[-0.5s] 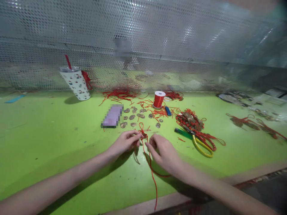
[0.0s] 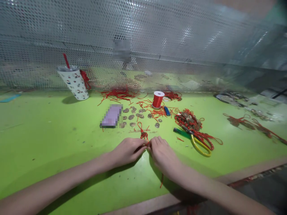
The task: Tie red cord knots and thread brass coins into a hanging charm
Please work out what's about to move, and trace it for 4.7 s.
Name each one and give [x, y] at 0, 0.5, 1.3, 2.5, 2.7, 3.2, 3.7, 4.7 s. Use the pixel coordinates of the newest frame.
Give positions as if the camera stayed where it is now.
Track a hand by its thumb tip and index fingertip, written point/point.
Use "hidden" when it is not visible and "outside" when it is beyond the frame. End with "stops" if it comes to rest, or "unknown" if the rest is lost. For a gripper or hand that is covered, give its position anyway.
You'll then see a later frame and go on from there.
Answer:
left hand: [146, 148]/[148, 149] [144, 142]/[146, 142] [142, 145]/[150, 137] [145, 148]/[147, 144] [143, 135]/[143, 131] [146, 139]/[148, 141] [145, 140]/[141, 144] [143, 142]/[143, 142]
right hand: [156, 148]/[151, 149] [147, 135]/[149, 138] [144, 141]/[148, 146] [146, 137]/[150, 145] [145, 137]/[147, 145] [143, 139]/[145, 148] [144, 141]/[145, 147] [144, 136]/[145, 141]

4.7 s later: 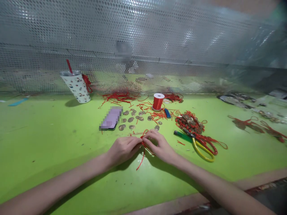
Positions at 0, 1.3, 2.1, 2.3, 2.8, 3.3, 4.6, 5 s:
left hand: [141, 145]/[142, 145] [141, 144]/[142, 145] [139, 142]/[142, 142] [139, 143]/[142, 144] [138, 141]/[139, 140] [138, 139]/[138, 139] [143, 135]/[139, 143] [144, 136]/[139, 145]
right hand: [143, 139]/[143, 144] [142, 137]/[144, 142] [143, 138]/[143, 139] [145, 136]/[145, 136] [147, 134]/[148, 136] [146, 136]/[145, 143] [150, 128]/[153, 135] [149, 130]/[153, 137]

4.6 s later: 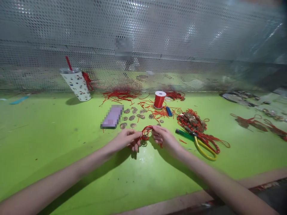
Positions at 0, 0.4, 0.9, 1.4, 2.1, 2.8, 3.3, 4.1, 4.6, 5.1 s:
red cord charm with brass coins: [145, 134] [144, 134] [144, 134] [144, 131] [149, 135] [150, 132] [150, 131] [142, 135] [142, 136] [143, 138]
left hand: [145, 134]/[141, 141] [146, 135]/[140, 143] [145, 131]/[145, 140] [147, 132]/[144, 141] [152, 141]/[146, 147] [146, 138]/[142, 143] [149, 136]/[146, 143] [141, 124]/[141, 131] [136, 121]/[138, 126] [134, 122]/[136, 127]
right hand: [151, 127]/[154, 133] [150, 128]/[155, 135] [145, 138]/[144, 146] [148, 133]/[142, 133] [148, 130]/[147, 131] [151, 126]/[151, 130] [151, 126]/[153, 129] [145, 136]/[143, 130] [143, 138]/[139, 140] [143, 141]/[142, 141]

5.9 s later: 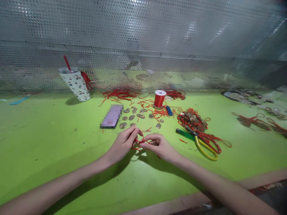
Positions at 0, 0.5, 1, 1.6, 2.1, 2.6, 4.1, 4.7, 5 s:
red cord charm with brass coins: [140, 141] [144, 137] [146, 138] [149, 139] [150, 140] [153, 141] [147, 140] stops
left hand: [141, 130]/[141, 139] [143, 134]/[144, 132] [142, 131]/[139, 138] [139, 138]/[144, 137] [146, 162]/[155, 164] [151, 176]/[162, 179] [146, 140]/[145, 142] [148, 144]/[147, 145] [149, 145]/[146, 147]
right hand: [139, 145]/[139, 146] [142, 138]/[142, 139] [144, 136]/[147, 141] [146, 134]/[149, 140] [146, 133]/[151, 141] [148, 128]/[147, 134] [146, 133]/[148, 138] [146, 136]/[147, 140] [146, 133]/[148, 139]

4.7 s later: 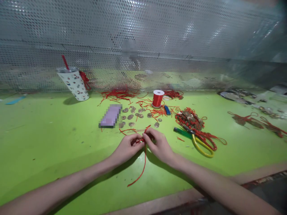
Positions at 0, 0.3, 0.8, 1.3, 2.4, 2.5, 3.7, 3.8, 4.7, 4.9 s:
left hand: [147, 143]/[146, 143] [148, 144]/[145, 146] [149, 150]/[143, 152] [147, 141]/[145, 147] [144, 137]/[144, 140] [144, 137]/[143, 140] [143, 136]/[143, 139] [143, 137]/[142, 140] [148, 143]/[146, 145] [147, 143]/[144, 147]
right hand: [144, 135]/[145, 139] [145, 132]/[146, 137] [144, 131]/[146, 137] [142, 135]/[140, 136] [141, 140]/[139, 140] [142, 135]/[142, 136] [146, 133]/[147, 134] [145, 135]/[146, 136] [144, 135]/[144, 137] [145, 134]/[144, 137]

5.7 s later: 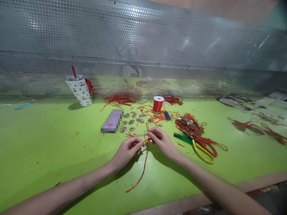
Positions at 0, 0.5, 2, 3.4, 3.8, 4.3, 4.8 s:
red cord charm with brass coins: [148, 140] [150, 140] [147, 133] [146, 129] stops
left hand: [146, 142]/[143, 148] [142, 162]/[141, 168] [141, 137]/[148, 135] [148, 146]/[155, 144] [151, 179]/[159, 172] [139, 123]/[140, 129] [149, 131]/[146, 131]
right hand: [147, 133]/[148, 137] [148, 133]/[149, 136] [141, 127]/[142, 129] [142, 123]/[142, 124] [142, 125]/[142, 125] [142, 124]/[143, 122] [144, 122]/[143, 120]

